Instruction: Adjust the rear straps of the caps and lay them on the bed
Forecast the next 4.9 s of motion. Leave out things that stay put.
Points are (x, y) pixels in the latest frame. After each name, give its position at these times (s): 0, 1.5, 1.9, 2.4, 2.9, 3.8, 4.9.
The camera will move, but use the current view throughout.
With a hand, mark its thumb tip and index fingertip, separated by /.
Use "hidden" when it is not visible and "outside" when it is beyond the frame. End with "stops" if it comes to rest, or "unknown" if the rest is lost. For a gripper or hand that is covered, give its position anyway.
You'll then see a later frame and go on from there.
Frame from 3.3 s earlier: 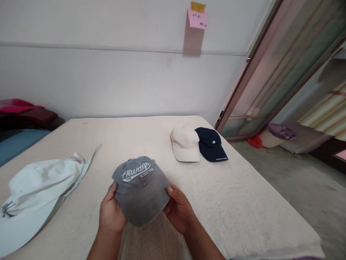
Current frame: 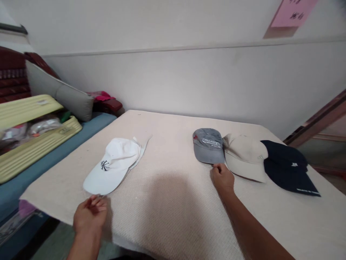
white CK cap: (114, 163) (160, 149) (195, 163) (237, 220) (206, 234) outside outside
left hand: (96, 200)/(90, 199) (166, 180)/(168, 179) (208, 200)/(211, 207) (217, 230)/(222, 220) (187, 223)/(183, 215) (233, 229)/(234, 225) (240, 232)/(239, 236)
right hand: (215, 168)/(214, 166) (210, 183)/(205, 184) (247, 188)/(225, 183) (295, 219)/(266, 201) outside/(246, 241) (270, 228)/(260, 234) (276, 223)/(268, 228)

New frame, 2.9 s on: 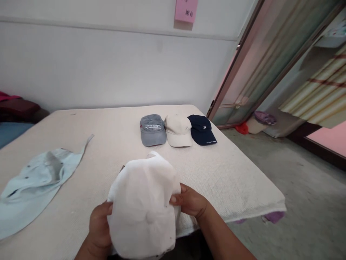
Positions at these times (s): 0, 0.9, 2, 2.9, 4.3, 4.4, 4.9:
white CK cap: (145, 206) (169, 227) (171, 233) (170, 234) (170, 240) stops
left hand: (120, 208)/(117, 203) (155, 191)/(159, 187) (162, 190)/(164, 193) (160, 191)/(162, 193) (163, 196)/(165, 201) (164, 197)/(165, 202) (165, 197)/(166, 205)
right hand: (171, 203)/(163, 195) (177, 177)/(173, 185) (181, 172)/(178, 178) (175, 189)/(176, 195) (180, 203)/(177, 206) (181, 204)/(178, 207) (174, 196)/(173, 200)

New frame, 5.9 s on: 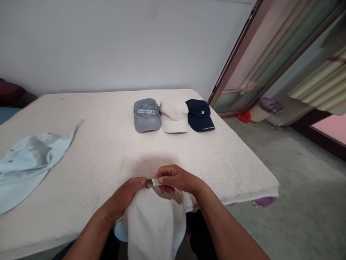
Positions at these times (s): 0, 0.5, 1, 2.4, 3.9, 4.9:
white CK cap: (154, 224) (153, 223) (156, 224) (158, 225) (157, 184) (175, 191)
left hand: (149, 180)/(153, 189) (149, 183)/(154, 186) (150, 184)/(154, 187) (152, 186)/(154, 187) (129, 162)/(139, 158) (155, 188)/(158, 176)
right hand: (158, 182)/(158, 185) (160, 182)/(158, 184) (161, 179)/(157, 177) (152, 188)/(158, 189) (181, 151)/(179, 152) (213, 152)/(203, 153)

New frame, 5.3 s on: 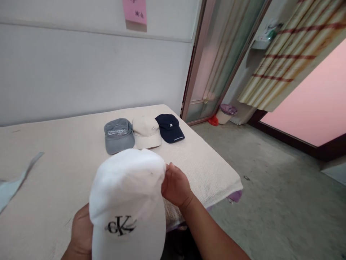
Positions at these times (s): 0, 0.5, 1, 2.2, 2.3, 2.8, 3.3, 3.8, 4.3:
white CK cap: (129, 202) (122, 179) (199, 151) (199, 160) stops
left hand: (106, 202)/(111, 188) (108, 186)/(111, 171) (145, 186)/(149, 178) (141, 189)/(146, 184) (138, 189)/(143, 184) (91, 198)/(88, 196) outside outside outside
right hand: (168, 163)/(157, 165) (168, 187)/(158, 177) (227, 163)/(222, 157) (230, 167)/(229, 162) (230, 167)/(229, 160) (135, 197)/(129, 199) (78, 231)/(71, 236) (56, 249)/(50, 256) (51, 253)/outside

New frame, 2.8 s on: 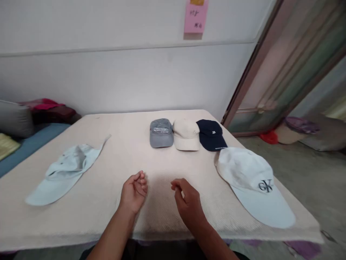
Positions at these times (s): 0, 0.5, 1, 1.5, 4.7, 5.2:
pale blue cap: (65, 170) (65, 170) (65, 170) (75, 171) (142, 211) (138, 215)
left hand: (142, 176)/(141, 173) (78, 196)/(72, 194) (39, 211)/(32, 211) (70, 192)/(60, 202) unknown
right hand: (178, 188)/(172, 188) (132, 196)/(127, 197) (118, 202)/(114, 205) (116, 203)/(112, 206) (168, 184)/(162, 173) (169, 187)/(161, 182)

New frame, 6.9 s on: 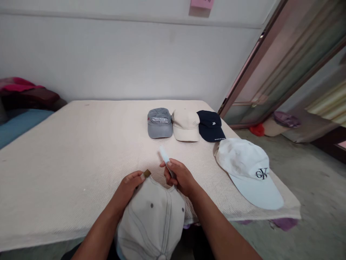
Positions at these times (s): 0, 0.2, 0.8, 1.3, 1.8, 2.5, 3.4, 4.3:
pale blue cap: (151, 218) (151, 218) (150, 224) (151, 228) (150, 229) (151, 229) (151, 230) (153, 234)
left hand: (146, 176)/(147, 180) (146, 176)/(148, 178) (142, 181)/(143, 181) (142, 181)/(145, 186) (142, 182)/(144, 187) (143, 183)/(144, 184) (145, 185)/(146, 186) (149, 188)/(150, 189)
right hand: (168, 163)/(162, 166) (169, 162)/(162, 166) (171, 163)/(167, 164) (169, 170)/(170, 173) (163, 174)/(164, 178) (161, 177)/(161, 180) (161, 186)/(160, 188) (160, 188)/(162, 192)

